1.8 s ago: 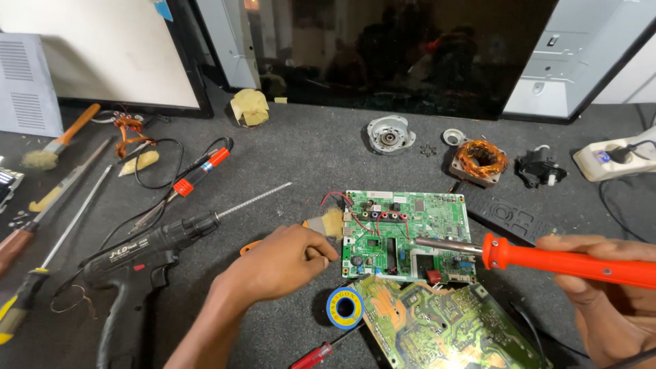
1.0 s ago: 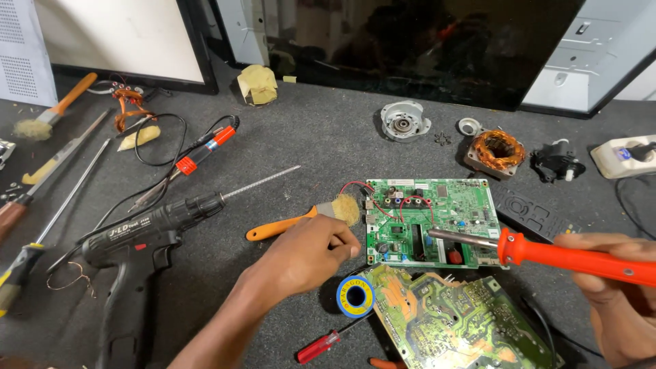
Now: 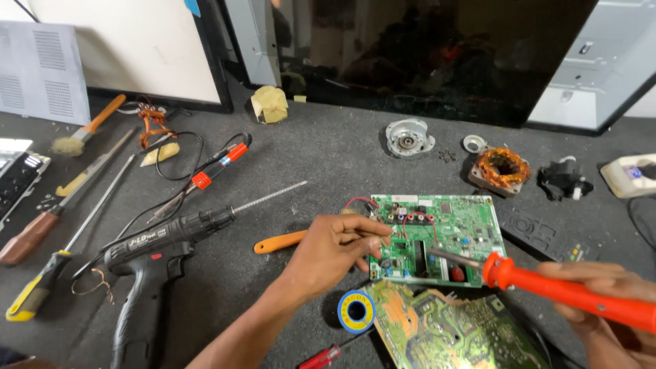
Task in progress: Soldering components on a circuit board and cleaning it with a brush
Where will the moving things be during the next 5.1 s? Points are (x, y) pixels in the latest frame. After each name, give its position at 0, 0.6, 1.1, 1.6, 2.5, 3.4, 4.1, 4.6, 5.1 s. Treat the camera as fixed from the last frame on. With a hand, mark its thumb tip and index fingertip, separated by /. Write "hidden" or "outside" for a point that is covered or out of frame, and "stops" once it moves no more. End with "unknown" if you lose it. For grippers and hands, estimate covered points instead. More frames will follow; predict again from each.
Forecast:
red-handled soldering iron with flared collar: (537, 284) (541, 282) (535, 277) (540, 277) (541, 280) (533, 281) (531, 282) stops
left hand: (382, 243)/(391, 235) (381, 237)/(390, 232) (387, 244)/(387, 250) (395, 247)/(390, 250) (396, 243)/(394, 250) (395, 249)/(396, 250) (399, 249)/(400, 250) (398, 251)/(402, 246) (396, 245)/(409, 245)
right hand: (566, 299)/(593, 287) (570, 303)/(595, 282) (567, 284)/(592, 283) (572, 288)/(597, 286) (576, 285)/(596, 294) (562, 288)/(596, 288) (560, 296)/(590, 288) (554, 297)/(585, 291) (553, 294)/(578, 288)

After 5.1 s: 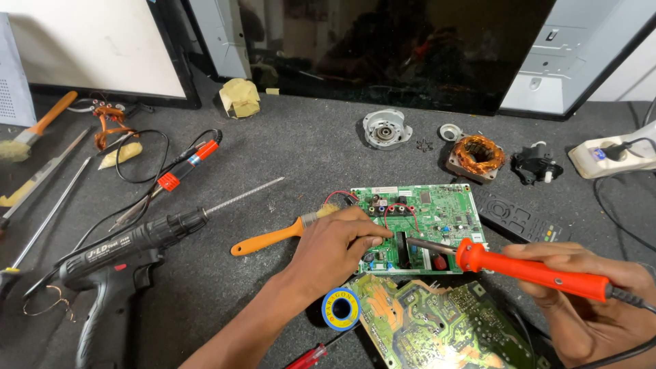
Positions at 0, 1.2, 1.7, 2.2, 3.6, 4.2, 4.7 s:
red-handled soldering iron with flared collar: (505, 265) (509, 265) (507, 266) (500, 269) (503, 268) (495, 272) (493, 273)
left hand: (377, 236)/(390, 236) (383, 242)/(387, 242) (386, 242)/(381, 246) (387, 243)/(382, 246) (380, 234)/(377, 241) (377, 231)/(374, 238) (382, 236)/(378, 243)
right hand: (531, 276)/(555, 269) (537, 276)/(558, 266) (534, 277)/(557, 267) (526, 277)/(549, 267) (532, 273)/(556, 269) (521, 280)/(540, 272) (518, 281)/(536, 275)

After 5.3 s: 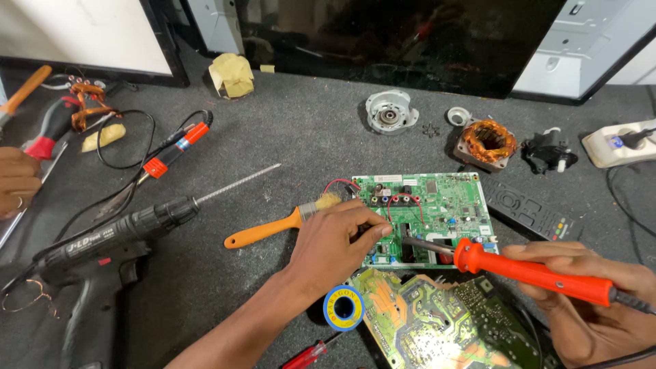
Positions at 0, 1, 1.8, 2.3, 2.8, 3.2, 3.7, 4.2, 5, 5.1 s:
red-handled soldering iron with flared collar: (504, 266) (508, 267) (502, 267) (502, 269) (496, 271) (493, 270) (485, 266) (487, 259) (481, 258) (480, 257)
left hand: (386, 227)/(383, 233) (379, 224)/(375, 230) (380, 225)/(376, 230) (381, 228)/(376, 231) (383, 231)/(381, 231) (379, 242)/(380, 236) (373, 237)/(368, 246) (372, 236)/(366, 244) (365, 234)/(368, 241) (365, 235)/(368, 243)
right hand: (532, 276)/(555, 269) (543, 274)/(559, 267) (533, 277)/(557, 270) (531, 280)/(557, 270) (522, 283)/(553, 273) (519, 277)/(547, 270) (512, 277)/(538, 265) (514, 269)/(535, 262) (505, 268)/(530, 258) (507, 266)/(528, 256)

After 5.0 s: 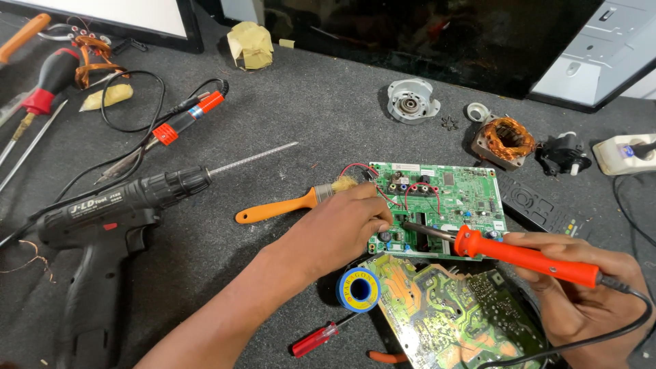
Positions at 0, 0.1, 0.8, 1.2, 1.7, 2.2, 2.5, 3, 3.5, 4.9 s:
right hand: (525, 262)/(553, 253) (527, 260)/(551, 251) (522, 258)/(546, 250) (522, 255)/(545, 249) (527, 252)/(550, 250) (524, 253)/(544, 256) (522, 251)/(542, 254) (531, 255)/(558, 252) (539, 256)/(561, 245) (533, 254)/(558, 250)

